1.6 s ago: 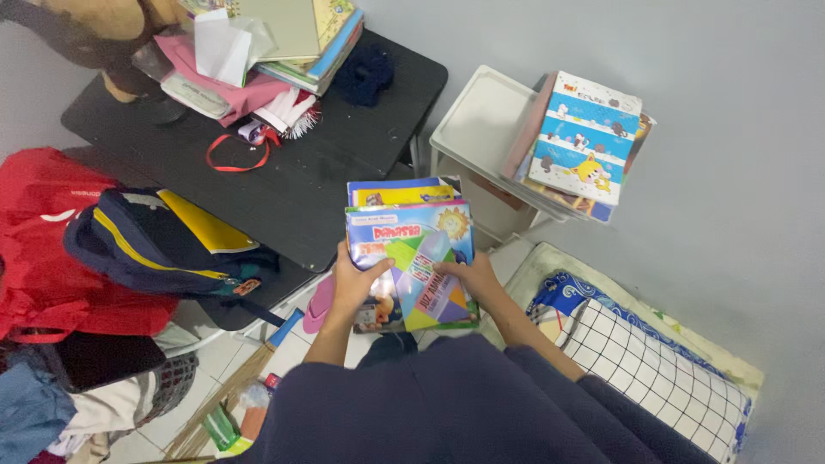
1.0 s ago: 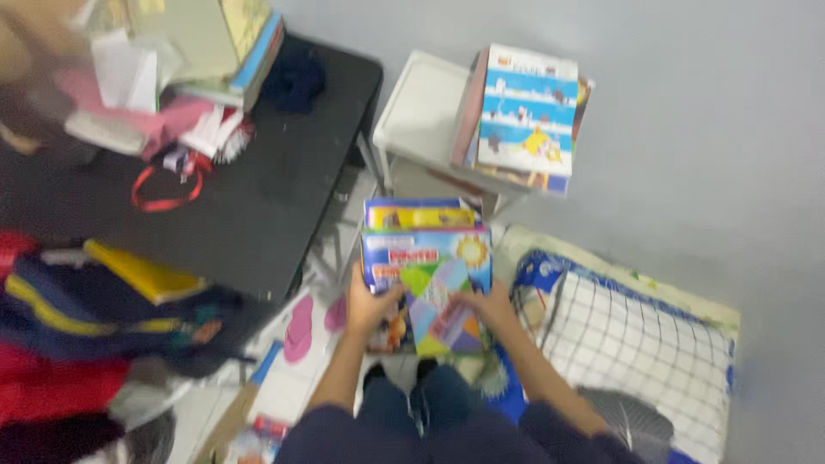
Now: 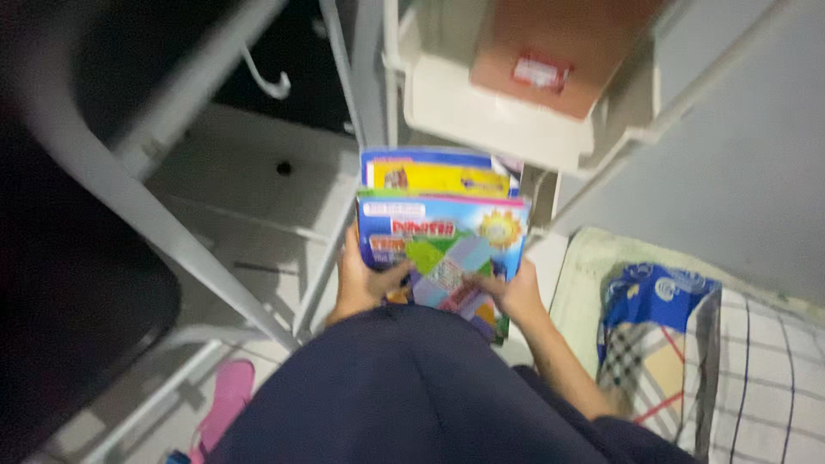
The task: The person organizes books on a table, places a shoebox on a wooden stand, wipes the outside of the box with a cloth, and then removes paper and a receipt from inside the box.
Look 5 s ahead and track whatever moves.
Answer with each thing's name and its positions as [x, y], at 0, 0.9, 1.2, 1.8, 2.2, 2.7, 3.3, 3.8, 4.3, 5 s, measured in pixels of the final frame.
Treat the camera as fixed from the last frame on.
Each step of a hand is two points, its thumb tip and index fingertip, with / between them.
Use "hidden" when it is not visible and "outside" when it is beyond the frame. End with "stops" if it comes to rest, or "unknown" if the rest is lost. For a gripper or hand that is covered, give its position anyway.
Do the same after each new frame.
stack of colorful children's books: [441, 251] [477, 220] [480, 205] [478, 188] [480, 184] [477, 182] [482, 179] [489, 177] hidden hidden
left hand: [412, 262]/[380, 221] [452, 214]/[418, 175] [459, 195]/[429, 167] [466, 157]/[445, 130] [467, 159]/[447, 136] [467, 200]/[425, 147] [466, 200]/[438, 144] [460, 195]/[433, 149] [432, 168]/[429, 189] [168, 60]/[243, 39]
right hand: [468, 276]/[486, 268] [503, 232]/[512, 215] [511, 210]/[521, 199] [506, 176]/[522, 163] [513, 165]/[517, 149] [483, 200]/[531, 166] [490, 192]/[514, 161] [480, 214]/[517, 168] [445, 172]/[458, 189] [292, 129]/[264, 127]

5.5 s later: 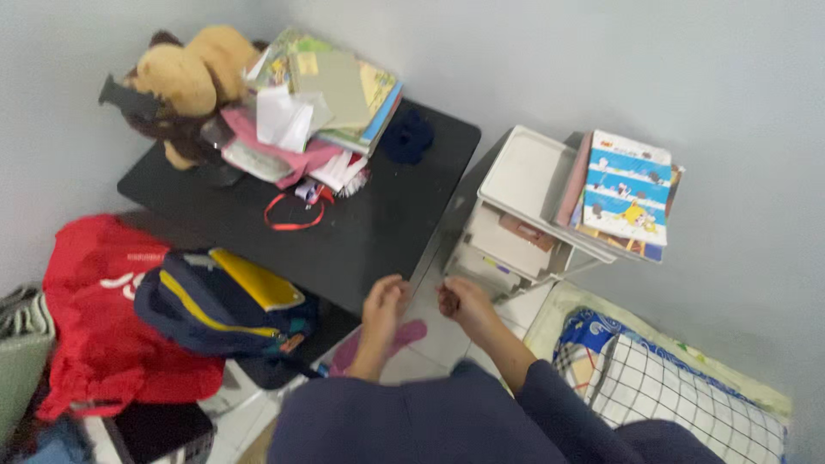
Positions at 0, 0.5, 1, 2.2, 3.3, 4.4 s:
grey-green spiral notebook: [330, 88] [330, 88] [355, 107] [381, 178] [423, 161] [423, 161]
white folded paper: [284, 119] [284, 119] [284, 119] [316, 194] [341, 226] [341, 219]
clear plastic sleeve: [314, 110] [314, 110] [314, 110] [334, 195] [369, 231] [370, 224]
yellow-green Bahasa Indonesia textbook: [369, 90] [369, 90] [369, 90] [369, 90] [358, 94] [384, 82]
left hand: [396, 289]/[401, 278] [365, 185]/[368, 177] [354, 136]/[341, 135] [307, 186]/[299, 163] [361, 233]/[342, 211] [353, 222]/[335, 197]
right hand: [450, 280]/[442, 289] [435, 148]/[428, 156] [375, 111]/[384, 112] [402, 155]/[392, 158] [391, 95]/[399, 104] [413, 74]/[414, 60]

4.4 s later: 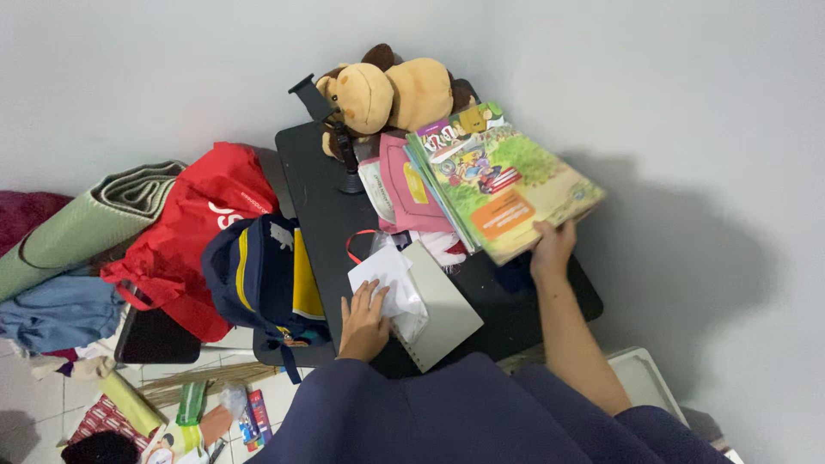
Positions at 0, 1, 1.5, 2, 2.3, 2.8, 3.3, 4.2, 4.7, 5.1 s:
yellow-green Bahasa Indonesia textbook: [513, 187] [413, 338] [415, 310] [413, 307] [417, 312] [418, 316] [411, 318] hidden hidden hidden
blue Pendidikan Pancasila textbook: [458, 131] [458, 131] [458, 131] [497, 168] [496, 167] [505, 208] [513, 237] [411, 341] [417, 322] [424, 314]
green Matematika textbook: hidden hidden hidden hidden hidden [435, 193] [435, 193] [435, 193] [479, 176] [494, 162]
left hand: [383, 320]/[384, 288] [392, 329]/[391, 304] [386, 320]/[380, 312] [383, 328]/[358, 320] [383, 330]/[368, 318] [384, 326]/[377, 312] [380, 318]/[374, 308] [351, 308]/[372, 311] [379, 310]/[369, 317] [379, 309]/[374, 320]
right hand: [537, 225]/[548, 209] [431, 248]/[425, 244] [512, 239]/[512, 236] [498, 225]/[502, 234] [500, 222]/[506, 226] [527, 254]/[527, 247] [547, 275]/[544, 266] [437, 254]/[432, 239] [465, 227]/[472, 209] [483, 232]/[498, 205]

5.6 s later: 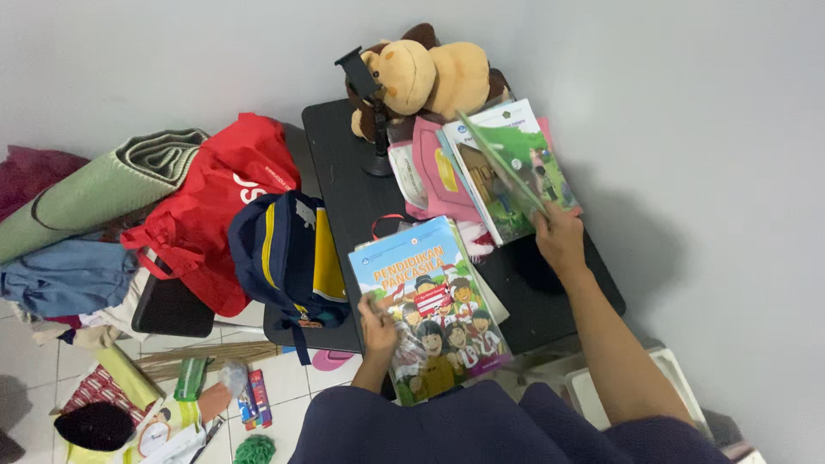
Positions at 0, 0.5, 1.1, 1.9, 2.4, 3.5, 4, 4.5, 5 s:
blue Pendidikan Pancasila textbook: [429, 309] [495, 362] [479, 368] hidden hidden hidden hidden hidden hidden
green Matematika textbook: [509, 165] [430, 306] [419, 307] [419, 302] [400, 307] hidden hidden hidden hidden
white Pendidikan Agama Islam textbook: [500, 161] [500, 161] [500, 161] [512, 173] [494, 186] [388, 294] [390, 294] [396, 289] [399, 296]
left hand: [380, 315]/[371, 297] [388, 294]/[391, 292] [392, 317]/[358, 294] [388, 321]/[346, 295] [381, 318]/[346, 282] [379, 294]/[378, 283] [383, 297]/[338, 270] [381, 293]/[337, 259] [381, 295]/[340, 258]
right hand: [538, 214]/[540, 206] [421, 376]/[415, 349] [477, 268]/[478, 251] [497, 227]/[506, 222] [511, 225]/[518, 217] [384, 371]/[384, 349] [457, 300]/[481, 274] [451, 296]/[471, 295] [441, 316]/[470, 311]

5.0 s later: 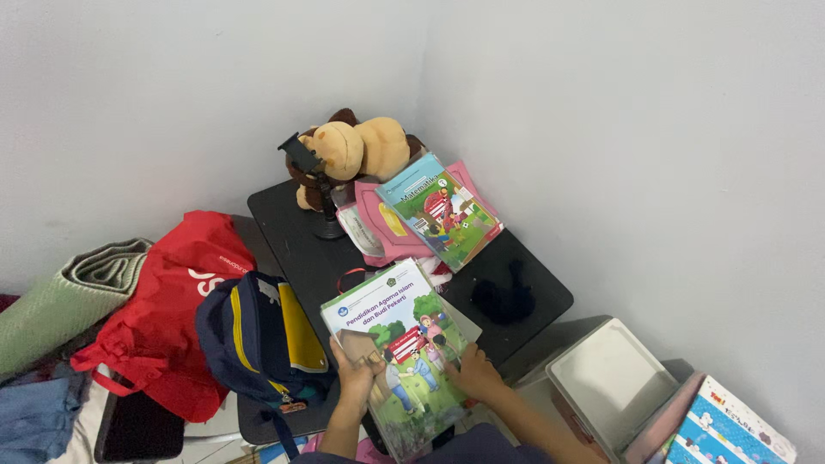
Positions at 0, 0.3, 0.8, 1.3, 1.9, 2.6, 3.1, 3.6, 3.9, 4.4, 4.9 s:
white Pendidikan Agama Islam textbook: [404, 351] [405, 353] [407, 343] [402, 333] [409, 351] [403, 344] [401, 346] [404, 421] hidden hidden hidden
light blue Matematika textbook: [440, 211] [440, 211] [440, 211] [440, 211] [440, 211] [428, 200] [430, 187] [396, 304] stops
left hand: [382, 362]/[332, 338] [385, 364]/[333, 342] [384, 351]/[343, 331] [381, 342]/[329, 330] [383, 355]/[338, 343] [372, 354]/[336, 343] [374, 355]/[339, 344] [366, 344]/[345, 345] [355, 344]/[344, 350] [376, 347]/[368, 339] [378, 356]/[366, 347]
right hand: [445, 366]/[471, 352] [442, 364]/[469, 350] [444, 356]/[455, 349] [441, 347]/[459, 344] [464, 353]/[484, 341] [452, 271]/[453, 258] [475, 218]/[478, 214] [419, 399]/[403, 371] [401, 406]/[398, 381] [429, 320]/[438, 315] [431, 330]/[430, 309]

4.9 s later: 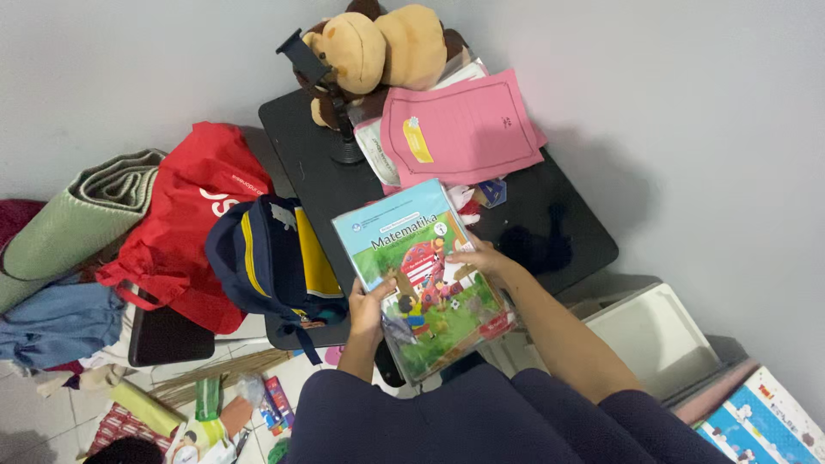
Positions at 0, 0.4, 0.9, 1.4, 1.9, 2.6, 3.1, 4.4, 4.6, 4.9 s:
grey-green spiral notebook: [489, 272] [489, 272] [489, 272] [489, 272] [489, 272] [445, 246] [467, 159] [434, 165] stops
white folded paper: hidden hidden [382, 245] [382, 245] [382, 245] [382, 245] [382, 245] [321, 247] [306, 287] [317, 295]
yellow-green Bahasa Indonesia textbook: hidden hidden [473, 250] [459, 348] [431, 310] [397, 320] [399, 307] hidden hidden [391, 307]
blue Pendidikan Pancasila textbook: hidden hidden [469, 266] [459, 361] [430, 325] [397, 335] [400, 326] hidden hidden [397, 326]
green Matematika textbook: hidden hidden [467, 287] [458, 379] [430, 346] [400, 355] [404, 345] hidden hidden [397, 347]
white Pendidikan Agama Islam textbook: hidden hidden [464, 301] [459, 394] [430, 360] [400, 367] [405, 359] hidden hidden [395, 365]
light blue Matematika textbook: [421, 277] [431, 294] [460, 331] [449, 432] [422, 397] [384, 393] [379, 378] hidden hidden [313, 417]
left hand: [392, 284]/[380, 272] [409, 303]/[394, 271] [408, 326]/[388, 278] [396, 347]/[389, 309] [389, 353]/[368, 308] [370, 362]/[342, 320] [367, 364]/[341, 324] unknown
right hand: [451, 263]/[451, 238] [471, 277]/[479, 240] [484, 317]/[495, 286] [509, 329]/[507, 323] [515, 309]/[489, 292] [468, 260]/[470, 258] [498, 177]/[493, 173] [384, 208]/[380, 205] [343, 248]/[333, 240] [347, 257]/[338, 248]

